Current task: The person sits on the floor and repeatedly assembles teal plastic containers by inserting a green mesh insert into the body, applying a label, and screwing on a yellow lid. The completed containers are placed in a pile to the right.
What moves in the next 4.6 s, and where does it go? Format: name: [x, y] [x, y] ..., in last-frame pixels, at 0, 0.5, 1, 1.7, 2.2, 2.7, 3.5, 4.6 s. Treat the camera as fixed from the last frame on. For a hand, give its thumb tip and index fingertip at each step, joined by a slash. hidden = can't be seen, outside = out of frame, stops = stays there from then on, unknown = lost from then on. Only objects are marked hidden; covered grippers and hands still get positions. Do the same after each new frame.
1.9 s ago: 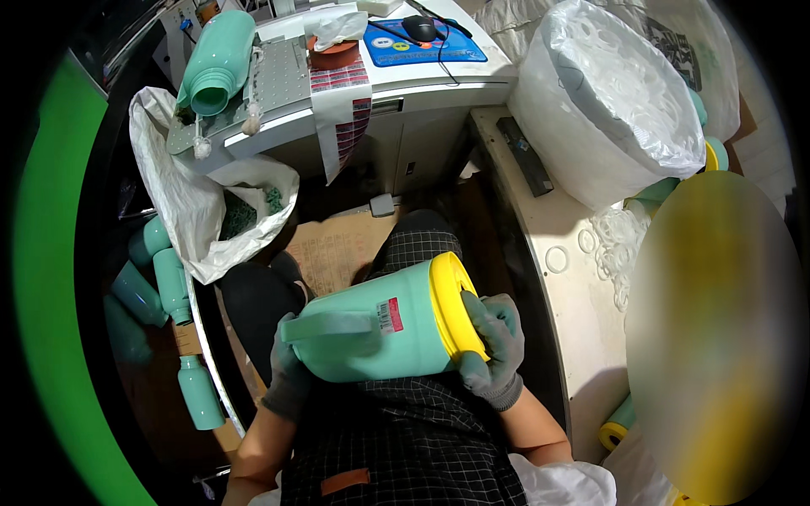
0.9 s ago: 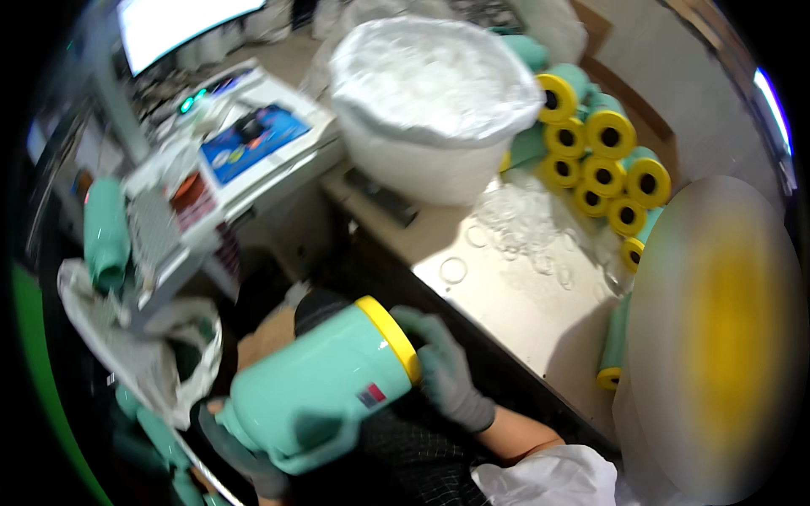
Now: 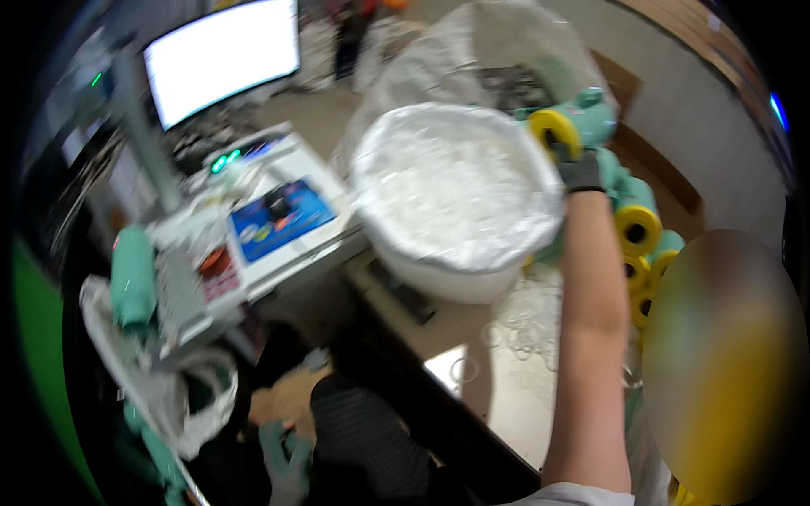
teal plastic jug: [159, 458] [159, 458] [159, 454] [302, 493] [294, 495] [287, 498] outside [276, 504]
green plastic insert: hidden hidden hidden [306, 467] hidden hidden [205, 407] hidden
left hand: [304, 443]/[293, 429] [200, 471]/[191, 474] [188, 463]/[168, 462] [322, 503]/[285, 464] [361, 500]/[350, 451] outside/[361, 463] outside/[294, 496] [323, 503]/[313, 490]
right hand: [580, 135]/[586, 135] [390, 387]/[393, 361] [294, 470]/[283, 454] [347, 483]/[349, 484] [350, 473]/[346, 464] outside/[358, 497] [204, 416]/[200, 384] [314, 488]/[308, 466]

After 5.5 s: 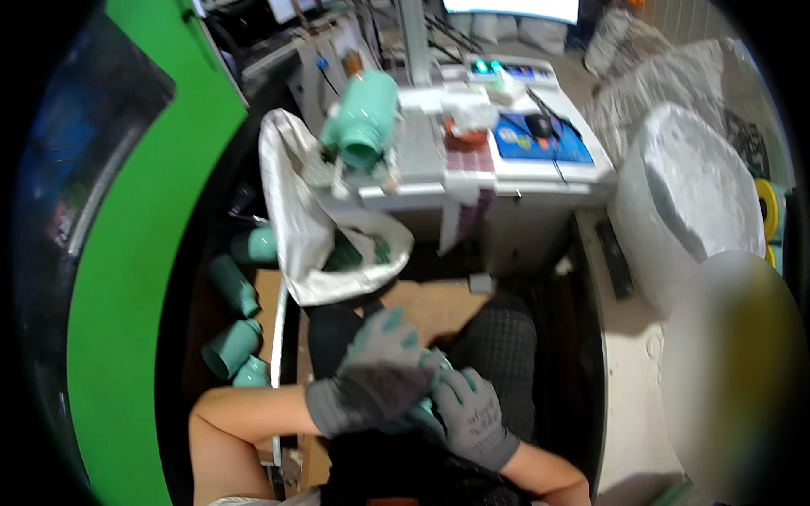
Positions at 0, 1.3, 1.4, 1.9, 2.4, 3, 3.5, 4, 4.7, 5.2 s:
teal plastic jug: [364, 118] [364, 118] [364, 118] [364, 118] [364, 118] [364, 118] [353, 104] [396, 370] [416, 380] [432, 374]
teal plastic jug: [411, 395] [486, 403] [539, 351] [554, 329] [545, 334] [533, 337] [556, 250] [373, 105] [368, 110] [368, 110]
red barcode sticker: hidden hidden hidden hidden [461, 229] [510, 300] [542, 198] hidden hidden hidden
left hand: [425, 381]/[428, 366] [484, 310]/[474, 266] [463, 243]/[440, 225] [471, 217]/[458, 189] [457, 237]/[452, 230] [497, 299]/[486, 292] [361, 159]/[373, 133] [430, 382]/[409, 324] [392, 370]/[382, 326] [415, 338]/[422, 299]
right hand: [421, 412]/[433, 393] [551, 432]/[553, 407] [576, 419]/[590, 391] [551, 403]/[608, 371] [526, 412]/[588, 383] [508, 412]/[577, 383] [554, 339]/[620, 302] [388, 167]/[381, 114] [420, 249]/[431, 204] unknown

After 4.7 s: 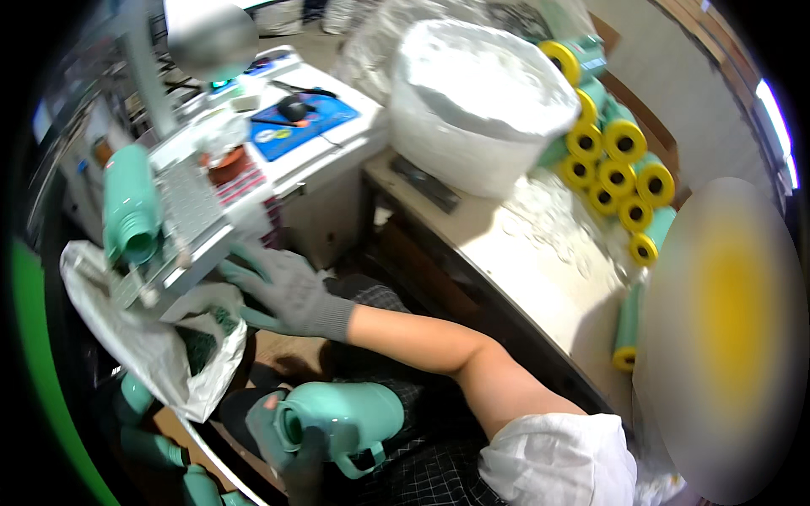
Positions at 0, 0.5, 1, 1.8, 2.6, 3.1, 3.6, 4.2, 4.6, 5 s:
teal plastic jug: [342, 421] [347, 402] [338, 407] [341, 384] [615, 146] [696, 197] hidden hidden hidden hidden
teal plastic jug: [152, 447] [152, 447] [152, 447] [152, 447] [152, 447] [152, 447] [152, 447] [146, 434] [160, 453] [216, 428]
yellow screw lid: hidden [714, 265] [659, 278] [410, 315] [622, 239] [702, 199] hidden hidden hidden hidden
left hand: [317, 428]/[275, 398] [308, 386]/[285, 348] [287, 401]/[263, 382] [251, 414]/[263, 406] [392, 377]/[347, 323] [397, 364]/[375, 338] [356, 366]/[322, 344] [169, 433]/[178, 452] [179, 454]/[187, 461] [269, 478]/[197, 461]
right hand: [249, 308]/[229, 260] [694, 280]/[711, 263] [630, 281]/[637, 255] [431, 346]/[416, 308] [645, 209]/[622, 182] [691, 175]/[695, 188] unknown

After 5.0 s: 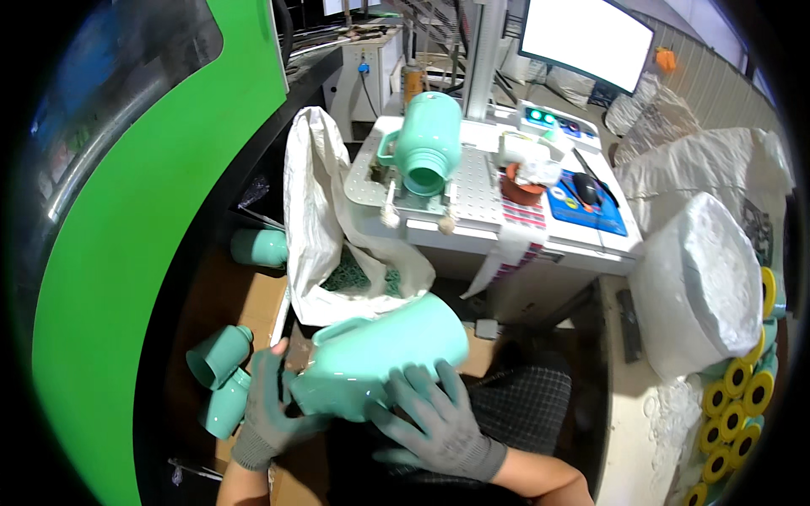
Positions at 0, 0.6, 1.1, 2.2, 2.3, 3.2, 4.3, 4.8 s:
teal plastic jug: [380, 358] [474, 460] [458, 443] [528, 454] [526, 450] [489, 439] [516, 470] [586, 395]
left hand: [337, 416]/[296, 349] [512, 489]/[548, 431] [489, 470]/[498, 406] [495, 463]/[536, 412] [497, 459]/[537, 403] [471, 441]/[479, 419] [498, 467]/[506, 425] [505, 279]/[494, 263]
right hand: [387, 446]/[384, 398] [521, 479]/[527, 465] [564, 449]/[576, 436] [633, 401]/[638, 399] [630, 397]/[634, 394] [450, 471]/[473, 452] [525, 495]/[542, 462] [569, 465]/[619, 436]

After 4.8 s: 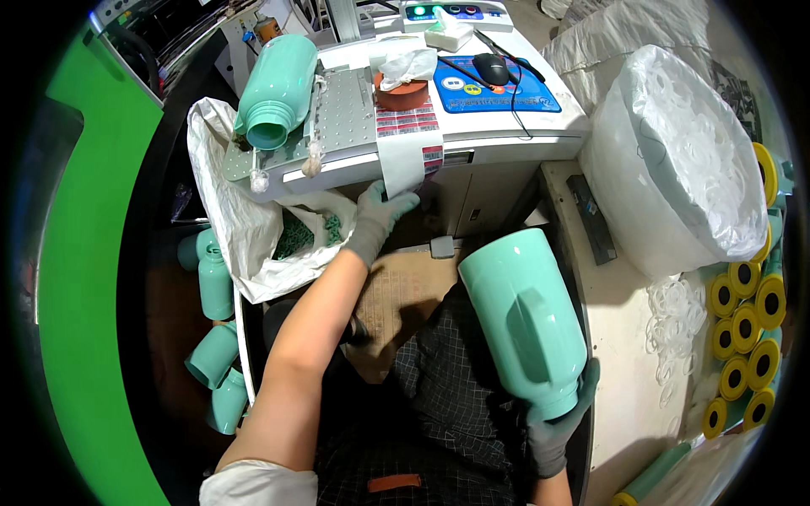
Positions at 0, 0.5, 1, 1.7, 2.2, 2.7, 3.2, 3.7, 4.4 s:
teal plastic jug: [277, 90] [277, 90] [277, 90] [277, 90] [231, 300] [350, 397] [373, 388] [372, 374] [391, 380]
teal plastic jug: [526, 323] [514, 321] [513, 329] [535, 300] [337, 89] [285, 81] [277, 88] stops
red barcode sticker: hidden [395, 193] [449, 276] [524, 247] hidden hidden hidden hidden hidden
left hand: [416, 197]/[404, 182] [411, 193]/[404, 179] [432, 278]/[439, 274] [332, 200]/[303, 165] [298, 364]/[237, 323] [370, 386]/[346, 338] [323, 364]/[319, 316] [331, 338]/[327, 301] [368, 347]/[379, 300]
right hand: [529, 407]/[596, 360] [508, 409]/[573, 361] [491, 410]/[565, 377] [529, 389]/[595, 346] [388, 178]/[407, 86] [298, 127]/[270, 95] [536, 332]/[565, 309] [657, 429]/[668, 429] unknown

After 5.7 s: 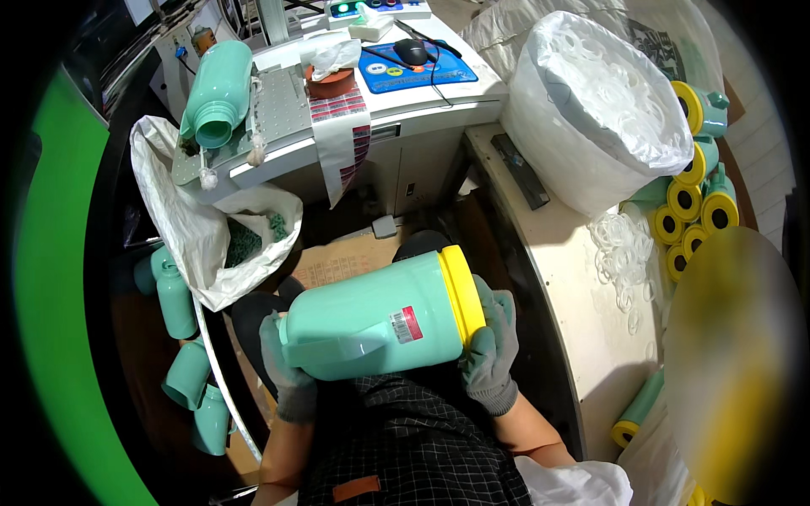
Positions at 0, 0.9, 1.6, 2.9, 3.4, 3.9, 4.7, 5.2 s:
teal plastic jug: [370, 324] [487, 291] [755, 225] hidden hidden hidden hidden hidden
teal plastic jug: [187, 374] hidden hidden [185, 375] [190, 346] [369, 357] [355, 360] [322, 357]
yellow screw lid: [462, 297] [585, 275] [751, 246] hidden hidden hidden hidden hidden
green plastic insert: hidden hidden hidden hidden hidden [390, 356] [408, 344] [420, 336]
left hand: [270, 321]/[287, 316] [371, 371]/[318, 294] [387, 330]/[366, 289] [190, 370]/[192, 376] [213, 383]/[210, 358] [421, 395]/[370, 318] [442, 384]/[430, 314] [370, 371]/[324, 324]
right hand: [478, 332]/[471, 281] [608, 276]/[584, 260] [732, 216]/[755, 234] [503, 225]/[512, 195] [321, 242]/[313, 227] [384, 376]/[382, 316] [439, 374]/[422, 362] [423, 329]/[417, 307]

